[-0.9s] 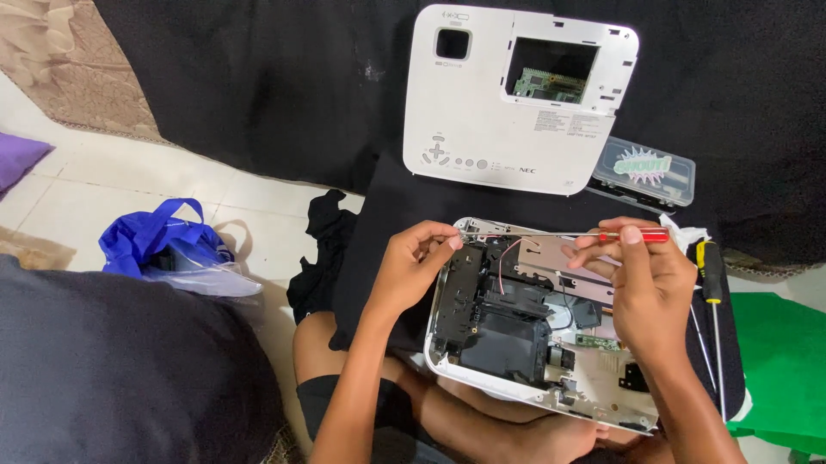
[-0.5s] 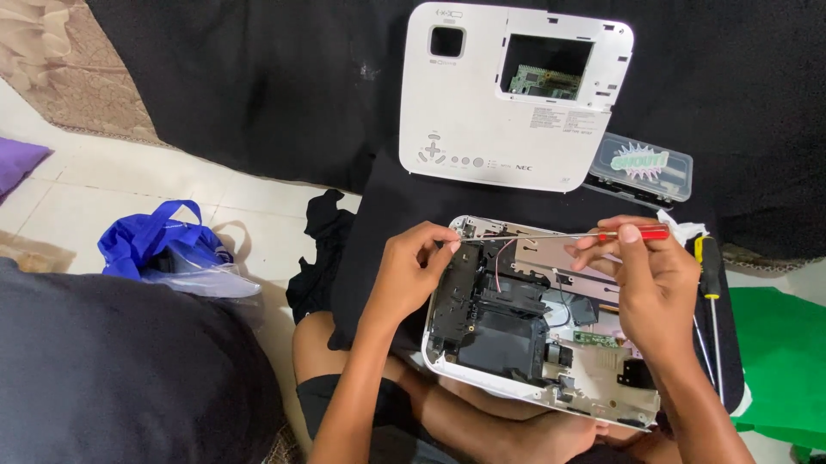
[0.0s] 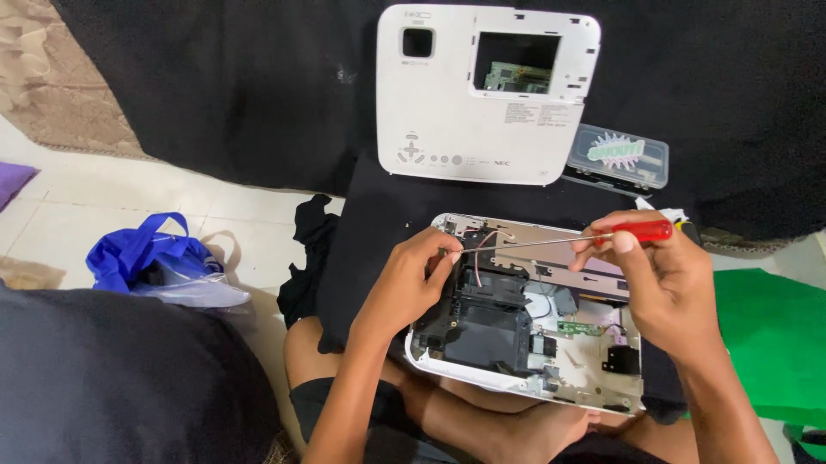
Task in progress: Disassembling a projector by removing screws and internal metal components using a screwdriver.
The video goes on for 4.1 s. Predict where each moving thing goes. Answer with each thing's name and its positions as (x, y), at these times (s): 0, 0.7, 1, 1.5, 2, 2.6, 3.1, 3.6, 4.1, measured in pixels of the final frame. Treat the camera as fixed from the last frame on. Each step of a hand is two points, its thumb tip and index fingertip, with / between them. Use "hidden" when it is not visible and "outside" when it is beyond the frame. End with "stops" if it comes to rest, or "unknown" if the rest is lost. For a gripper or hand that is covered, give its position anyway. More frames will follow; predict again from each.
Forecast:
long red-handled screwdriver: (587, 238) (661, 253) (776, 302) (788, 334) (714, 326) (624, 303) (618, 289) (563, 253) (553, 264)
left hand: (455, 254)/(458, 260) (499, 260)/(503, 250) (514, 264)/(517, 252) (529, 282)/(537, 266) (515, 287)/(532, 271) (520, 284)/(535, 266) (519, 281)/(533, 267) (527, 278)/(537, 268) (534, 285)/(540, 266)
right hand: (619, 239)/(596, 230) (704, 252)/(673, 247) outside/(792, 298) outside/(804, 327) (742, 334)/(719, 325) (633, 310)/(619, 296) (620, 296)/(609, 285) (554, 260)/(561, 250) (552, 270)/(569, 271)

